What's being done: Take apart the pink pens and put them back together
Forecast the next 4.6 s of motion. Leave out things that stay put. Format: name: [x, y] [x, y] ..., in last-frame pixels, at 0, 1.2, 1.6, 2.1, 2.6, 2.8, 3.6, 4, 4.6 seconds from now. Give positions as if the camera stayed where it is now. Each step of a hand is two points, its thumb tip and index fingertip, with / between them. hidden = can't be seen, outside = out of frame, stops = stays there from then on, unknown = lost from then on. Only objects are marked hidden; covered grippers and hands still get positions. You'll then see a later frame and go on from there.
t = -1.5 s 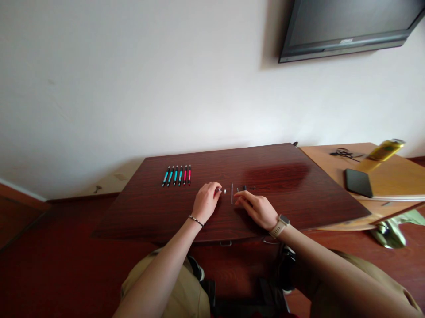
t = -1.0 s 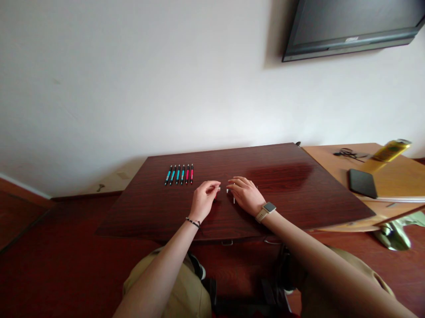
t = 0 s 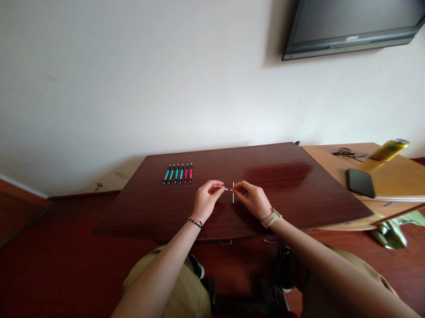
pink pen barrel: hidden hidden hidden hidden [216, 190] [215, 191] [228, 187] [228, 191] [215, 184]
silver pen click button: [226, 189] [233, 188] [233, 189] [234, 189] [238, 187] [238, 186] [239, 185] hidden hidden
small white pen click cam: [231, 190] [236, 188] [236, 189] [236, 189] [240, 187] [241, 186] [242, 185] hidden hidden
left hand: [224, 188]/[223, 186] [233, 191]/[233, 188] [234, 191]/[233, 187] [233, 192]/[233, 187] [220, 192]/[217, 188] [217, 193]/[213, 194] [226, 191]/[229, 189] [228, 193]/[231, 191] [216, 185]/[218, 184]
right hand: [234, 192]/[234, 193] [238, 189]/[238, 188] [238, 190]/[238, 191] [236, 193]/[236, 193] [241, 188]/[241, 189] [243, 186]/[243, 187] [243, 186]/[243, 187] [240, 191]/[238, 190] [235, 202]/[228, 197]

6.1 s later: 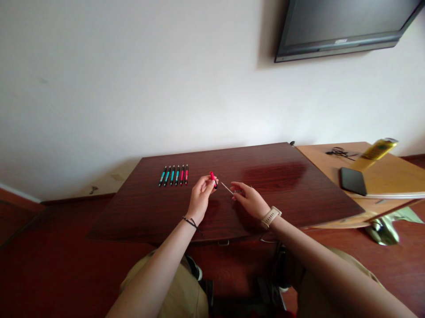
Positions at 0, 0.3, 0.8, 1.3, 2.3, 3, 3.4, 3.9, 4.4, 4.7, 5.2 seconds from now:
pink pen barrel: [213, 179] [214, 181] [211, 180] [214, 181] [221, 183] [226, 189] [226, 188] [227, 183] stops
white ink refill: [227, 188] [238, 184] [237, 186] [240, 182] [246, 176] [241, 181] [240, 180] [244, 179] [247, 178] stops
left hand: [215, 182]/[215, 180] [215, 182]/[215, 180] [212, 181]/[214, 180] [215, 183]/[216, 181] [222, 187]/[223, 186] [229, 193]/[229, 190] [228, 192]/[229, 189] [220, 186]/[223, 182] [218, 187]/[224, 180] [219, 186]/[223, 180] [222, 187]/[225, 182]
right hand: [235, 195]/[231, 185] [235, 189]/[233, 182] [233, 190]/[232, 186] [237, 185]/[236, 182] [247, 176]/[245, 177] [238, 183]/[233, 183] [241, 180]/[233, 183] [242, 180]/[238, 180] [245, 179]/[240, 177] [245, 178]/[240, 178] [246, 178]/[239, 174]

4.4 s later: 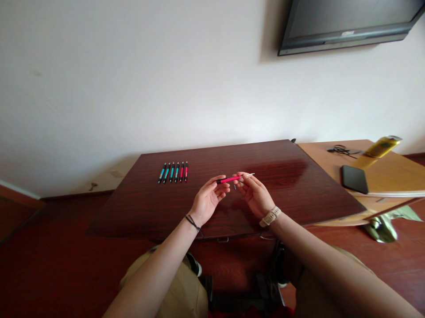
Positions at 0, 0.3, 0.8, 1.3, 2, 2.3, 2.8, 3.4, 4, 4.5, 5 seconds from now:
pink pen barrel: [228, 179] [229, 179] [230, 180] [232, 180] [230, 181] [229, 184] [219, 198] [215, 196] hidden hidden hidden
white ink refill: [247, 175] [248, 176] [249, 174] [250, 173] [249, 173] [244, 176] [223, 180] [220, 179] [227, 183] stops
small pen spring: [234, 187] [234, 187] [234, 187] [234, 187] [234, 187] [234, 187] [234, 187] [234, 183] [233, 178] [234, 180] [230, 183]
left hand: [218, 184]/[224, 177] [219, 183]/[223, 177] [221, 184]/[225, 179] [224, 186]/[226, 180] [222, 184]/[226, 181] [228, 188]/[229, 185] [224, 186]/[228, 189] [221, 183]/[226, 189] [224, 187]/[227, 191] [225, 188]/[229, 193] [227, 189]/[228, 196]
right hand: [245, 176]/[241, 174] [245, 175]/[240, 175] [247, 175]/[239, 171] [249, 173]/[240, 170] [248, 173]/[238, 171] [242, 176]/[233, 176] [238, 183]/[237, 167] [236, 188]/[235, 186] [236, 180]/[238, 179] [237, 180]/[240, 178] [232, 187]/[232, 178]

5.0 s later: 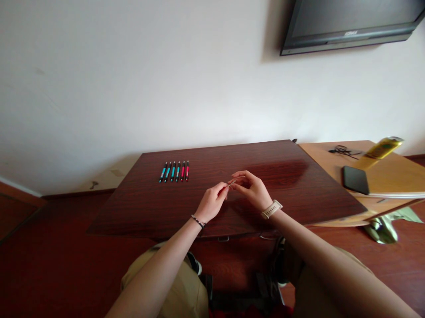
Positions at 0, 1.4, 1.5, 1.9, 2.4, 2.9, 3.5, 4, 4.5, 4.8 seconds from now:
black pen grip: hidden [244, 177] [244, 177] [239, 177] [235, 184] [233, 185] [233, 186] [235, 188] [233, 185] [232, 181]
left hand: [229, 188]/[229, 196] [227, 187]/[230, 191] [227, 187]/[230, 192] [228, 189]/[230, 192] [228, 192]/[234, 191] [229, 190]/[229, 188] [228, 190]/[229, 188] [228, 191]/[231, 190] [227, 189]/[232, 186] [224, 187]/[228, 184]
right hand: [233, 186]/[234, 178] [241, 178]/[243, 177] [242, 178]/[243, 175] [242, 179]/[242, 174] [238, 184]/[237, 182] [236, 186]/[236, 184] [236, 186]/[236, 184] [236, 185]/[239, 193] [238, 182]/[236, 182] [238, 184]/[237, 171]

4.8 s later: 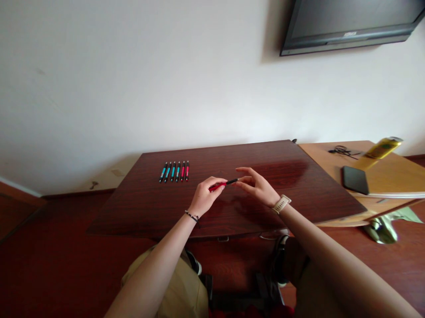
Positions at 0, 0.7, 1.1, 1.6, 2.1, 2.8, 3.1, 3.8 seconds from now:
pink pen barrel: [217, 185] [224, 180] stops
left hand: [224, 187]/[228, 183] [222, 182]/[223, 180] [216, 177]/[217, 178] [216, 179]/[216, 177] [217, 179]/[215, 175] [218, 180]/[216, 180] [215, 177]/[216, 178] [216, 179]/[213, 176]
right hand: [238, 184]/[237, 171] [240, 179]/[240, 180] [242, 177]/[241, 175] [241, 178]/[242, 174] [241, 178]/[241, 176] stops

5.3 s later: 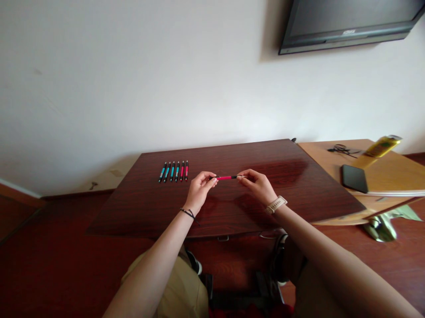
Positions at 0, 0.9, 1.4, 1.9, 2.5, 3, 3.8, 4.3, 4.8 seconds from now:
pink pen barrel: [222, 178] [212, 175] [208, 173] [212, 182] [219, 185] [219, 184] [211, 176] [212, 173] [215, 174]
black pen grip: [234, 178] [227, 174] [222, 176] [213, 180] [201, 185] [201, 185] [218, 181] [227, 173] [230, 174]
left hand: [217, 179]/[215, 177] [210, 176]/[208, 173] [204, 171]/[205, 171] [220, 183]/[225, 174] [227, 188]/[232, 181] [228, 189]/[233, 182] [210, 174]/[211, 170] [206, 174]/[206, 173] [209, 176]/[209, 174]
right hand: [239, 178]/[239, 178] [251, 185]/[249, 180] [250, 180]/[248, 178] [240, 182]/[240, 181] [233, 186]/[235, 180] [233, 187]/[234, 183] [240, 178]/[241, 179] [246, 173]/[247, 173] [241, 177]/[241, 175]

